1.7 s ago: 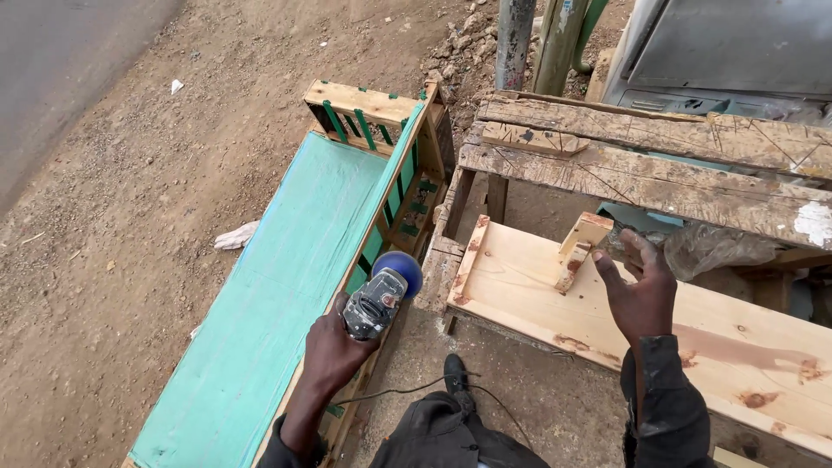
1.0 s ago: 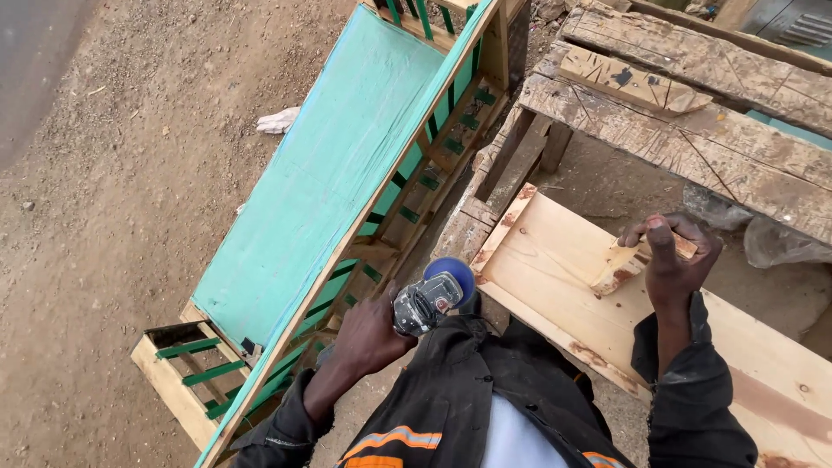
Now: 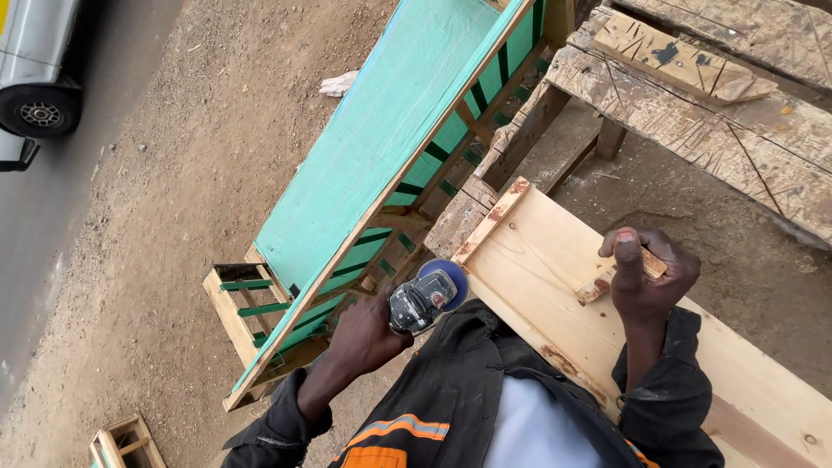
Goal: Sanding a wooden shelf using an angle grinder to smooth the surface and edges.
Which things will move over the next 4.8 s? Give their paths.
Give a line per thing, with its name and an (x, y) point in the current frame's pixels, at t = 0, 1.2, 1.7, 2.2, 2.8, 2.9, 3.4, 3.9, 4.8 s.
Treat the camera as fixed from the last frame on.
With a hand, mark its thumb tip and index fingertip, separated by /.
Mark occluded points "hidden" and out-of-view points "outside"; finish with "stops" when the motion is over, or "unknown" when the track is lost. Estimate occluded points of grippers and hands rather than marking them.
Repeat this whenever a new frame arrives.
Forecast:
angle grinder with blue sanding disc: (413, 306) (409, 288) (409, 295) (403, 299) (401, 302) (399, 300) (411, 301) stops
left hand: (406, 338)/(401, 298) (408, 317)/(400, 281) (407, 326)/(400, 298) (404, 330)/(393, 289) (405, 334)/(392, 298) (400, 333)/(391, 295) (410, 334)/(397, 303) stops

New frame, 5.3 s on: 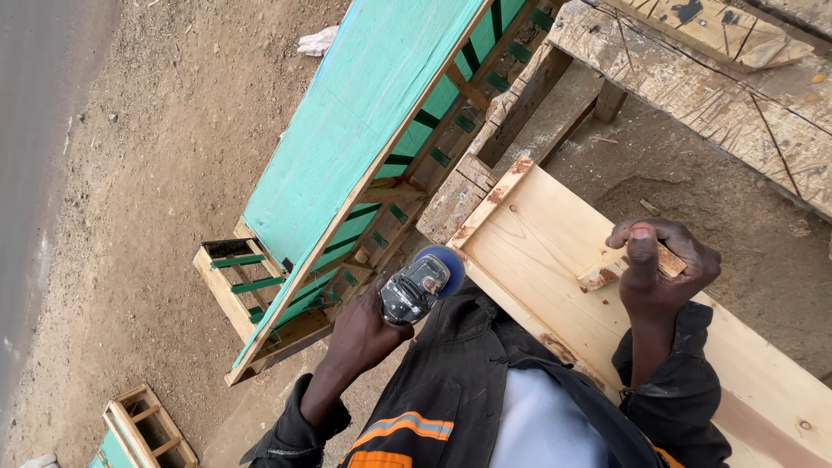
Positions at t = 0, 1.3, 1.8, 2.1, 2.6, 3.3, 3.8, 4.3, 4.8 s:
angle grinder with blue sanding disc: (406, 296) (412, 261) (434, 287) (424, 289) (429, 275) (416, 261) (445, 249) (453, 233) (469, 220)
left hand: (411, 331)/(398, 289) (416, 296)/(404, 261) (440, 319)/(425, 279) (431, 321)/(414, 288) (433, 312)/(420, 282) (422, 300)/(408, 255) (447, 287)/(433, 259) (459, 268)/(446, 238) (476, 260)/(458, 230)

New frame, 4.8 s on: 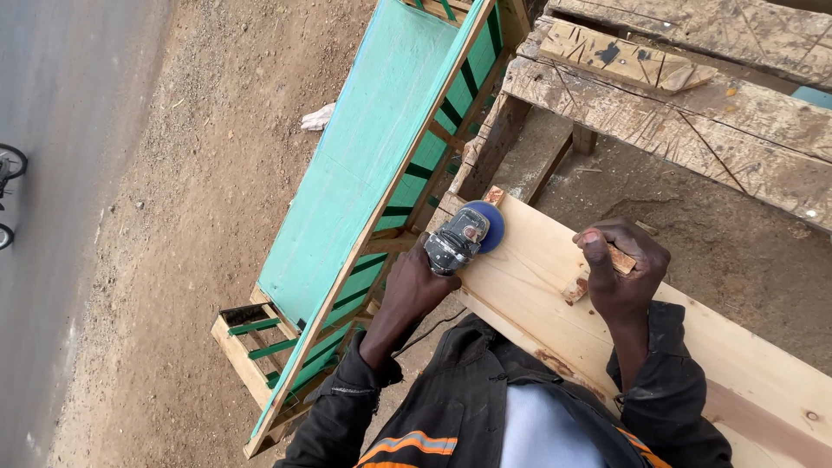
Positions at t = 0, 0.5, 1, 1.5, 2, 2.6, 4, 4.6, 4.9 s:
angle grinder with blue sanding disc: (449, 248) (461, 240) (460, 223) (468, 231) (463, 225) (447, 224) (449, 215) (338, 246) (348, 251)
left hand: (458, 283)/(441, 259) (470, 273)/(450, 248) (474, 258)/(453, 233) (481, 267)/(458, 242) (476, 258)/(454, 233) (460, 261)/(440, 236) (463, 251)/(445, 233) (380, 258)/(361, 230) (382, 252)/(372, 227)
right hand: (593, 226)/(581, 244) (593, 226)/(581, 247) (593, 225)/(582, 246) (592, 225)/(581, 245) (596, 227)/(583, 242) (591, 231)/(581, 217) (588, 232)/(582, 210) (584, 247)/(613, 196) (519, 304)/(519, 294)

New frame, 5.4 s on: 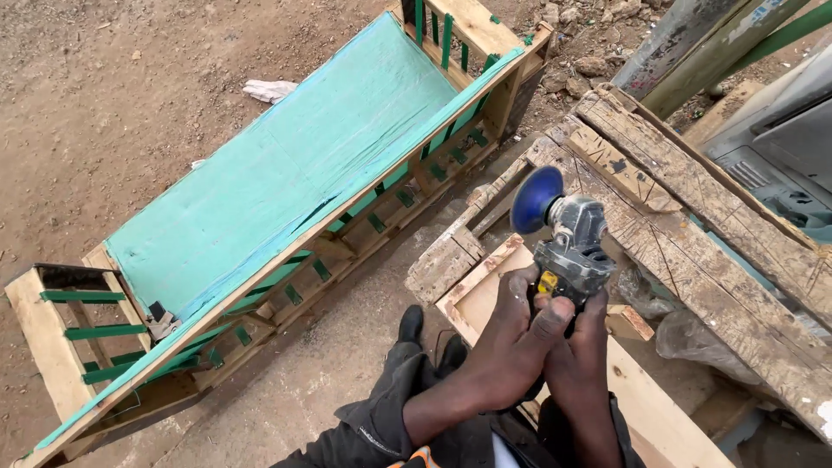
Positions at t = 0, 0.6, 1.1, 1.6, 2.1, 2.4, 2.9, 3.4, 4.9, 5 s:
angle grinder with blue sanding disc: (566, 269) (639, 336) (504, 301) (491, 299) (495, 305) (500, 294) (522, 274) (505, 292) (535, 270) (546, 264)
left hand: (562, 302)/(560, 263) (461, 353)/(447, 348) (497, 344)/(456, 343) (505, 358)/(485, 356) (500, 354)/(468, 340) (502, 354)/(460, 344) (503, 355)/(463, 345) (501, 355)/(494, 337) (506, 355)/(480, 344) (505, 354)/(483, 350)
right hand: (544, 301)/(567, 268) (606, 330)/(641, 303) (478, 322)/(521, 274) (467, 320)/(504, 276) (474, 328)/(507, 285) (473, 313)/(514, 271) (490, 287)/(534, 248) (481, 313)/(519, 271) (502, 279)/(557, 247) (514, 271)/(569, 250)

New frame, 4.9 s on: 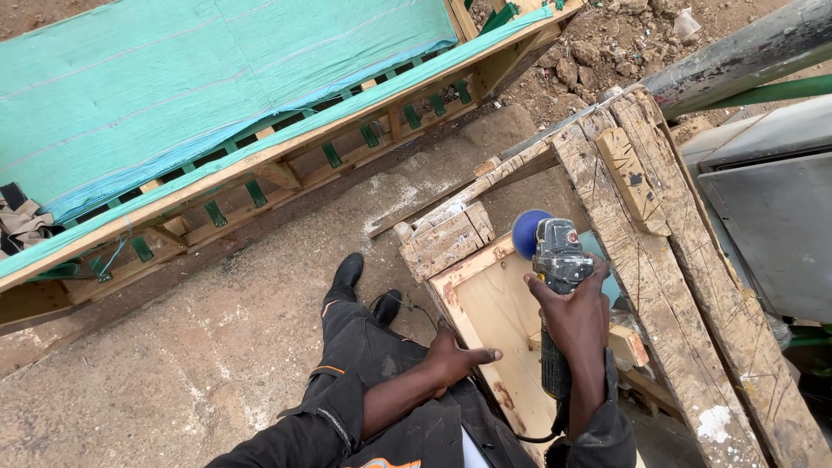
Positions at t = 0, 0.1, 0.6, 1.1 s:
left hand: (499, 350)/(460, 326) (498, 348)/(464, 333) (501, 348)/(471, 326) (500, 346)/(445, 317)
right hand: (529, 279)/(587, 257) (542, 273)/(598, 263) (544, 274)/(606, 258) (544, 268)/(603, 256)

